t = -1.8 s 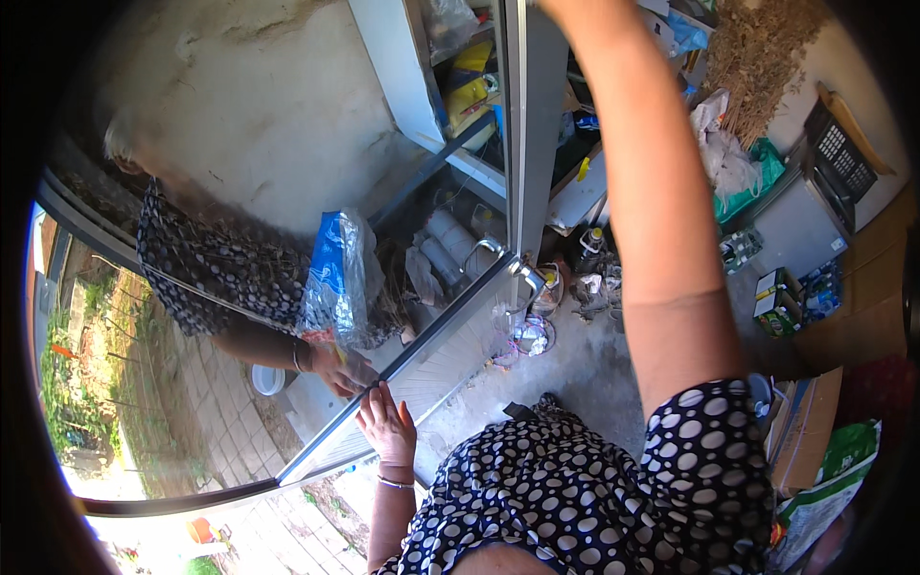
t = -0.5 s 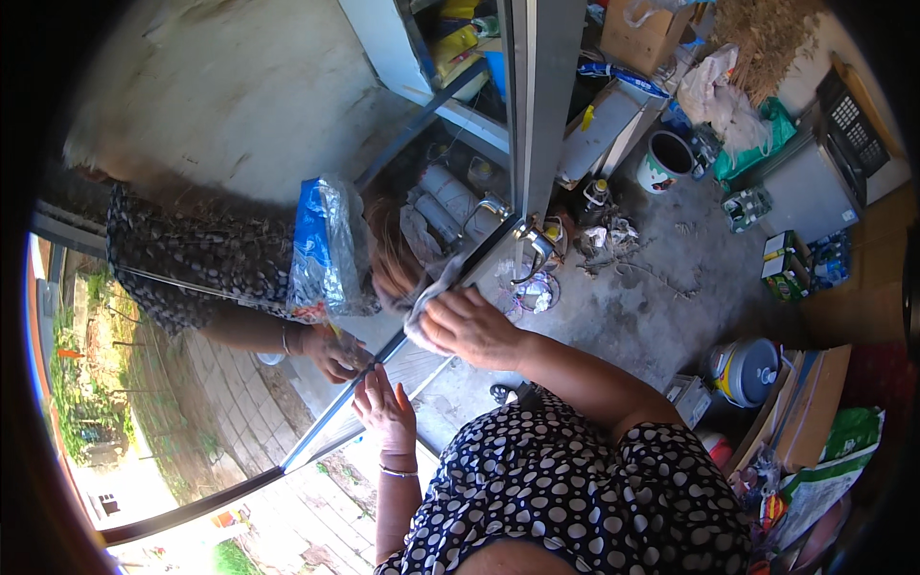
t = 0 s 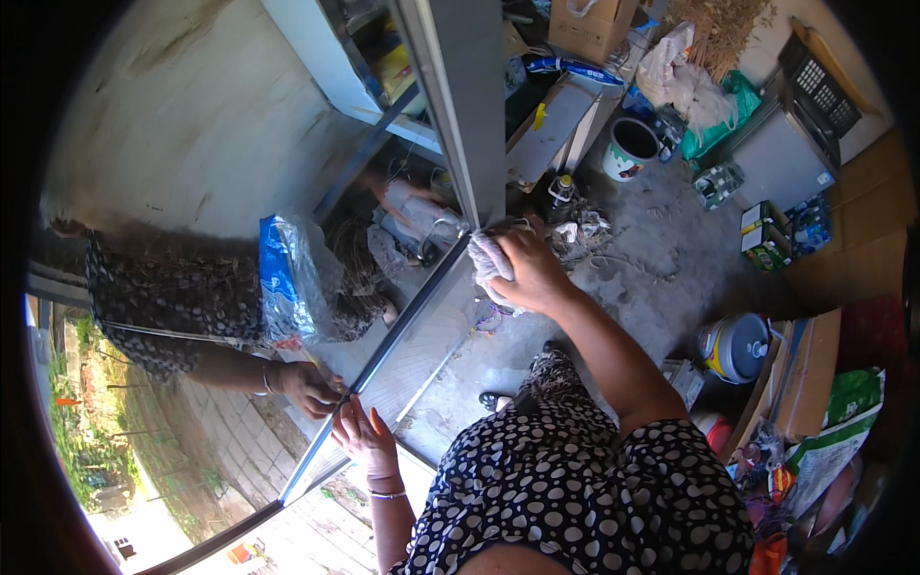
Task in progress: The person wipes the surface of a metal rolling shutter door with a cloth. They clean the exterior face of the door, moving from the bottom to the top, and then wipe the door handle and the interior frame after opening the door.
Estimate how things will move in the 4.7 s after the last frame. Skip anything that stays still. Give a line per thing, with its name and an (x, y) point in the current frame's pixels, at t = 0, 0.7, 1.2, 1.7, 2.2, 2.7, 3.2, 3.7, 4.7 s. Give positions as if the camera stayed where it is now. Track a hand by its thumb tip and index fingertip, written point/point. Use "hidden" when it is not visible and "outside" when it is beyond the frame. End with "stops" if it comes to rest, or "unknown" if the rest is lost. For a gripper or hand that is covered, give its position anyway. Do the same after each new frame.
grey cleaning cloth: (490, 263) (583, 206) (574, 222) (582, 260) (582, 303) (571, 343) (568, 483) outside (609, 539)
metal door with glass pane: (302, 309) (350, 266) (401, 346) (461, 415) (500, 518) outside outside outside outside
left hand: (370, 411)/(353, 397) (511, 308)/(488, 288) (524, 324)/(492, 308) (561, 367)/(535, 361) (624, 414)/(611, 417) (659, 486)/(642, 510) (659, 494)/(646, 514) (664, 491)/(649, 517) (658, 497)/(646, 513)
right hand: (493, 274)/(500, 241) (586, 219)/(584, 191) (580, 233)/(573, 211) (590, 269)/(583, 250) (590, 309)/(571, 289) (575, 349)/(543, 339) (589, 468)/(553, 487) (556, 572)/outside (631, 522)/(633, 537)

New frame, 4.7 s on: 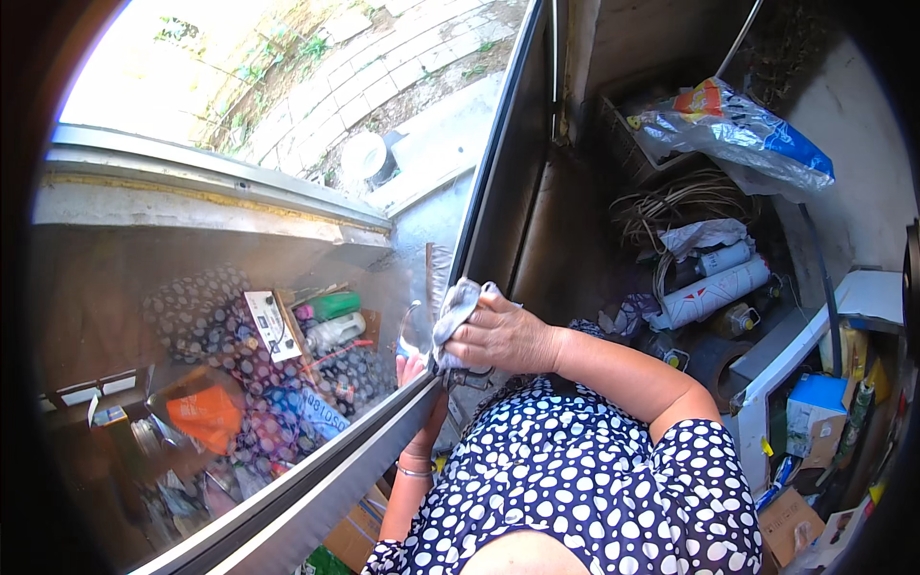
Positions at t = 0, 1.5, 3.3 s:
grey cleaning cloth: (459, 319) (528, 63) hidden
metal door with glass pane: (374, 208) (385, 225) (324, 86)
left hand: (437, 383)/(432, 364) (439, 415)/(417, 400) (412, 351)/(418, 331)
right hand: (468, 352)/(450, 349) (539, 83)/(519, 64) unknown

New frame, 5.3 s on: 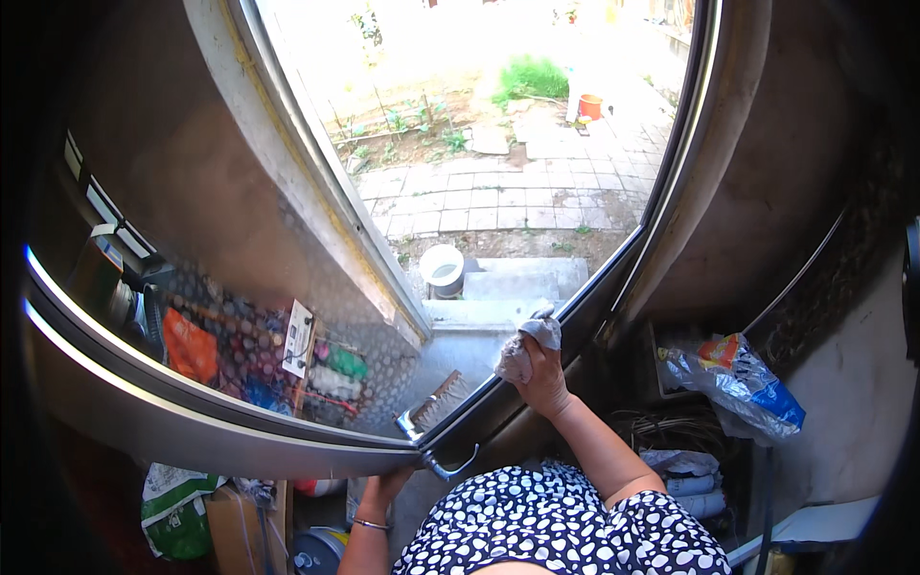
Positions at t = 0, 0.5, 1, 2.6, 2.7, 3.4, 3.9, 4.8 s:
grey cleaning cloth: (526, 346) outside hidden outside hidden (664, 129) (617, 211) (614, 206)
metal door with glass pane: (431, 266) (414, 218) (434, 212) (419, 233) (416, 241) (445, 233) (425, 230) (430, 243)
left hand: (418, 465)/(416, 453) (409, 461)/(409, 455) (412, 436)/(408, 426) (410, 465)/(407, 456) (410, 463)/(407, 455) (414, 462)/(409, 453) (411, 458)/(408, 448) (408, 460)/(405, 446)
right hand: (507, 368)/(522, 333) outside unknown

